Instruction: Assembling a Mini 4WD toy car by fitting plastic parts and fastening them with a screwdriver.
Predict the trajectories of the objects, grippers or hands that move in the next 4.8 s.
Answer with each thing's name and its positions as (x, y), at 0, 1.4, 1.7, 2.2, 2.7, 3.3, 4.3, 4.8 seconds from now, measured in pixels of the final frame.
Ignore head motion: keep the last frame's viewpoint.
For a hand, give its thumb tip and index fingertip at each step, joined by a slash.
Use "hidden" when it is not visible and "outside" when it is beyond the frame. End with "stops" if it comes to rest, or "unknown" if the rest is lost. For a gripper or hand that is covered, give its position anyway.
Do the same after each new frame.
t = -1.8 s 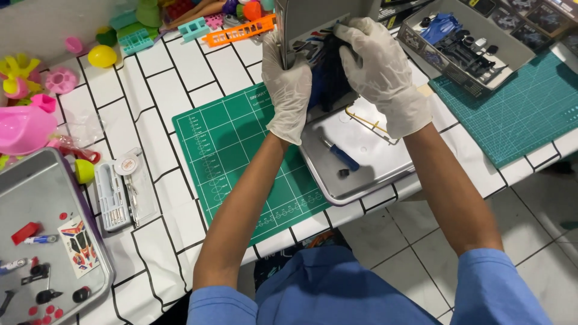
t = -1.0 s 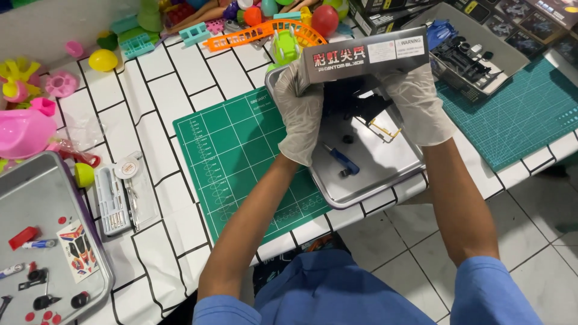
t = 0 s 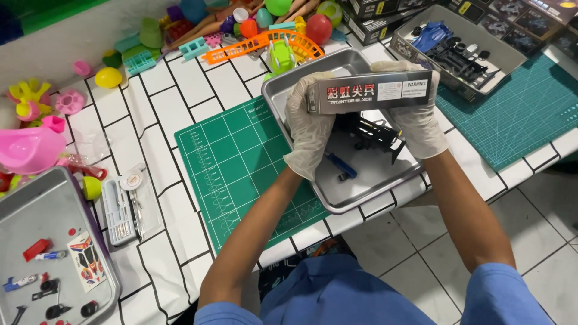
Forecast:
gray cardboard kit box: (368, 92) (336, 24) (220, 61) (198, 107) stops
black toy car chassis: (372, 134) (372, 134) (372, 134) (369, 134) (366, 134) (366, 129) (334, 141) (243, 201)
left hand: (306, 78)/(317, 74) (221, 159)/(189, 132) (186, 153)/(154, 136) (172, 163)/(136, 136) (229, 188)/(212, 162) (283, 263)/(243, 210) (273, 260)/(238, 220) (263, 238)/(256, 207)
right hand: (438, 72)/(377, 67) (352, 6)/(416, 4) (214, 34)/outside (160, 93)/(137, 62) (369, 157)/(370, 129) (398, 134)/(380, 123) (352, 150)/(349, 134) (332, 150)/(320, 140)

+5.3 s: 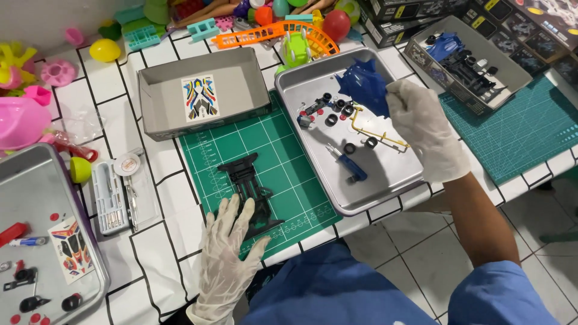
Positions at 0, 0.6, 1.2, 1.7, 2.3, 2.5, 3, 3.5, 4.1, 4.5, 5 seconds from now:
blue toy car body shell: (364, 88) (264, 222) (267, 230) (268, 238) (282, 275) (278, 284) (277, 284) (284, 285) (292, 271) (284, 294) (283, 297)
left hand: (267, 239)/(251, 202) (279, 229)/(255, 211) (280, 240)/(251, 223) (276, 241)/(266, 223) (271, 269)/(292, 237) (267, 278)/(292, 250) (259, 287)/(286, 267) (271, 287)/(291, 257) (284, 287)/(281, 252) (287, 308)/(295, 274) (299, 307)/(296, 271)
right hand: (388, 98)/(382, 99) (318, 222)/(308, 222) (339, 103)/(336, 98) (340, 94)/(348, 89) (296, 232)/(294, 234) (288, 243)/(287, 244) (306, 241)/(318, 245) (325, 260)/(303, 248) (351, 254)/(328, 240) (327, 277)/(303, 271) (314, 311)/(296, 284)

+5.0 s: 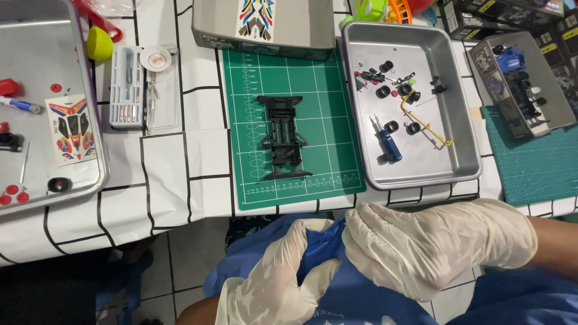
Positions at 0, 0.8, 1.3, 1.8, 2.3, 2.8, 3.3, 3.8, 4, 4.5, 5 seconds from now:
blue toy car body shell: (323, 246) (312, 223) (304, 229) (302, 228) (298, 214) (296, 208) (432, 132) (429, 144) (441, 143) (409, 163) (407, 162)
left hand: (335, 260)/(331, 226) (319, 229)/(309, 213) (310, 239)/(310, 218) (306, 248)/(305, 219) (311, 219)/(309, 198) (314, 220)/(309, 191) (278, 198)/(243, 159) (266, 183)/(249, 160) (276, 190)/(270, 169) (268, 189)/(263, 172) (227, 220)/(235, 200)
right hand: (367, 266)/(351, 235) (335, 219)/(334, 219) (331, 220)/(342, 235) (329, 231)/(343, 245) (320, 211)/(322, 216) (319, 202)/(316, 178) (478, 122)/(491, 108) (467, 128)/(473, 119) (483, 119)/(484, 112) (440, 141)/(441, 145) (466, 157)/(458, 140)

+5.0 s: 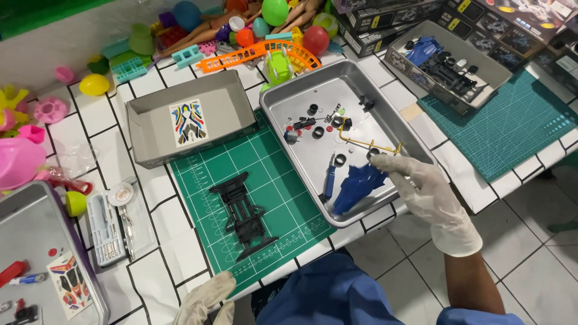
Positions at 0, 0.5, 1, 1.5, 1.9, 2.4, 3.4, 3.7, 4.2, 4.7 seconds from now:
blue toy car body shell: (359, 186) (356, 167) (356, 182) (376, 168) stops
small black toy wheel: (346, 124) (346, 124) (346, 124) (346, 124) hidden hidden (290, 258) (293, 264) (295, 261) (281, 272)
left hand: (229, 301)/(231, 279) (349, 230)/(334, 196) (361, 196)/(364, 158) (387, 214)/(383, 179) (292, 282)/(288, 254) (263, 305)/(250, 298) (288, 274)/(270, 257) (286, 276)/(273, 262) (298, 274)/(279, 264) (280, 287)/(263, 262)
right hand: (396, 170)/(381, 158) (396, 176)/(383, 153) (405, 162)/(399, 141) (388, 142)/(380, 127) (347, 120)/(348, 119) (332, 122)/(330, 114) (290, 267)/(290, 251) (291, 268)/(292, 257) (303, 273)/(297, 254) (288, 282)/(279, 252)

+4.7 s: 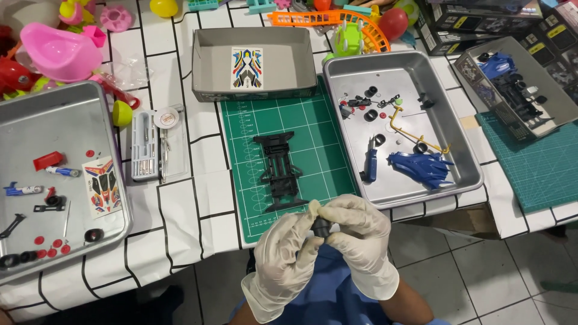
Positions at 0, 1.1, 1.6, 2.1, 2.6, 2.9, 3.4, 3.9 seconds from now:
small black toy wheel: (322, 227) (319, 228) (318, 236) (320, 240) (327, 238) (317, 234) (319, 246) hidden
left hand: (323, 239)/(309, 213) (317, 237)/(306, 236) (317, 248)/(301, 236) (316, 246)/(308, 233) (322, 246)/(313, 234) (326, 249)/(315, 230) (319, 253)/(311, 238) (319, 239)/(307, 236)
right hand: (330, 238)/(327, 208) (320, 236)/(315, 212) (321, 246)/(323, 222) (322, 248)/(326, 225) (324, 247)/(330, 230) (325, 241)/(326, 219) (324, 253)/(320, 235) (321, 234)/(323, 201)

